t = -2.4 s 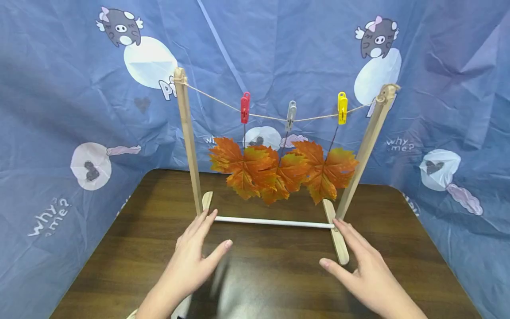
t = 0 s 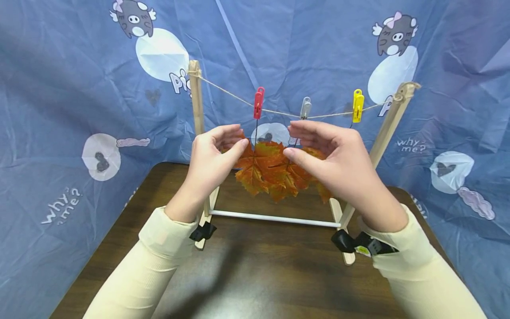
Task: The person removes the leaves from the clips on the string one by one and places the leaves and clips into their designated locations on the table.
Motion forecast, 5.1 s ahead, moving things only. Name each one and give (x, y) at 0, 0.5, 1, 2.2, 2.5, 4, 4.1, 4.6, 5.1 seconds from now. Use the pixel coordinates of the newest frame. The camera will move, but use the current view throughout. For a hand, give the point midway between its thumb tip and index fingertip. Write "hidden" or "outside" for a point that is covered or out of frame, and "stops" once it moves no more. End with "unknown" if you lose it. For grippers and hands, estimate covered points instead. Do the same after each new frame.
red clothespin: (259, 103) (259, 103) (259, 103) (257, 106) (257, 107) (271, 85) (274, 85) (289, 88) (307, 103)
orange maple leaf: (255, 166) (255, 166) (255, 166) (255, 167) (254, 168) (250, 177) (249, 178) (248, 189) (244, 202)
left hand: (244, 136) (245, 126) (250, 123) (256, 134) (256, 134) (257, 143) (256, 145) (254, 155) (250, 165)
right hand: (284, 141) (273, 117) (266, 96) (251, 101) (251, 102) (270, 78) (272, 77) (289, 82) (306, 104)

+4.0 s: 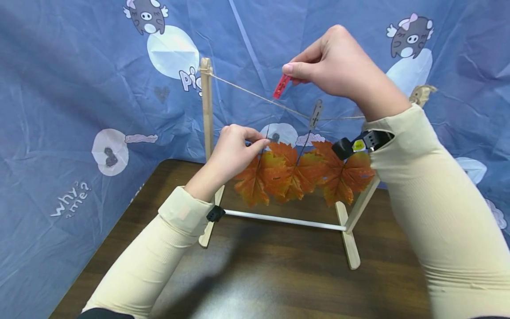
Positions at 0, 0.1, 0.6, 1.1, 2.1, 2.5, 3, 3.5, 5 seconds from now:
red clothespin: (282, 85) (285, 84) (301, 88) (320, 104) (325, 191) (325, 201) (325, 215) (325, 229) (322, 245)
orange maple leaf: (258, 177) (257, 178) (255, 188) (251, 202) (245, 221) (245, 226) (243, 239) (240, 254) (235, 283)
left hand: (265, 143) (265, 145) (262, 154) (258, 165) (251, 183) (251, 190) (250, 200) (252, 213) (255, 240)
right hand: (281, 77) (284, 76) (301, 82) (318, 104) (324, 191) (323, 202) (327, 214) (325, 227) (321, 243)

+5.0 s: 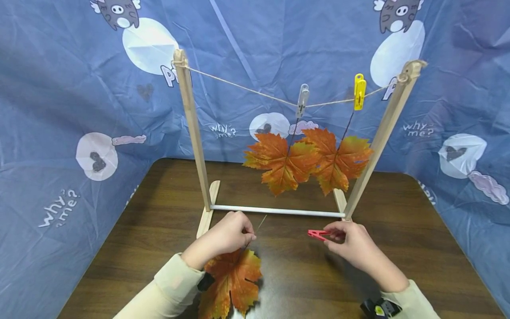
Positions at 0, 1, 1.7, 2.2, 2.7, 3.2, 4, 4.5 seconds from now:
left hand: (251, 236) (253, 239) (255, 240) (256, 241) (256, 242) (255, 239) (265, 227) (265, 214)
right hand: (318, 233) (318, 234) (319, 236) (318, 238) (318, 239) (320, 234) (316, 222) (313, 215)

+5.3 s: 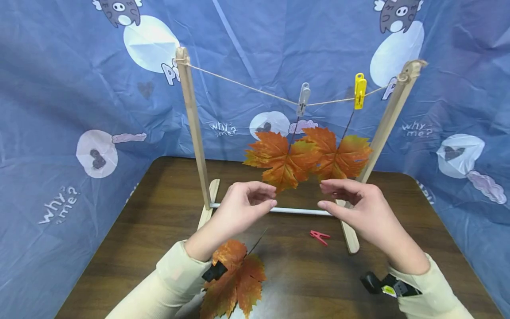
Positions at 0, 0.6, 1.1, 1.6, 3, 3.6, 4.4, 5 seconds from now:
left hand: (273, 196) (278, 177) (281, 160) (281, 143) (293, 127) (295, 133) stops
right hand: (314, 192) (314, 171) (317, 153) (314, 130) (299, 85) (299, 94) (300, 95) (302, 99)

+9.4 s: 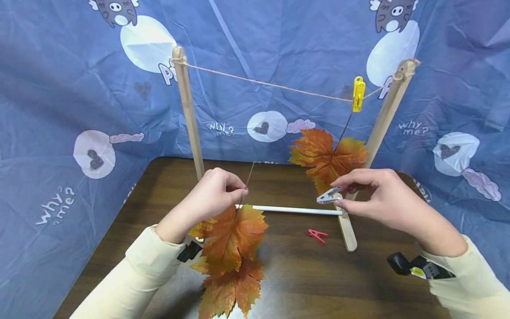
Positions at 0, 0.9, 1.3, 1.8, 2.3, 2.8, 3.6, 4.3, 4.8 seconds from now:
gray clothespin: (331, 196) (318, 228) (315, 232) (315, 241) (316, 245) stops
orange maple leaf: (231, 236) (227, 256) (226, 263) (228, 270) (230, 274) (232, 276) stops
left hand: (244, 192) (240, 209) (240, 214) (240, 222) (241, 227) (245, 231) (244, 234) (245, 237) (244, 231)
right hand: (327, 193) (319, 226) (314, 232) (314, 239) (317, 244) (315, 246) (316, 248) (316, 248) (318, 243)

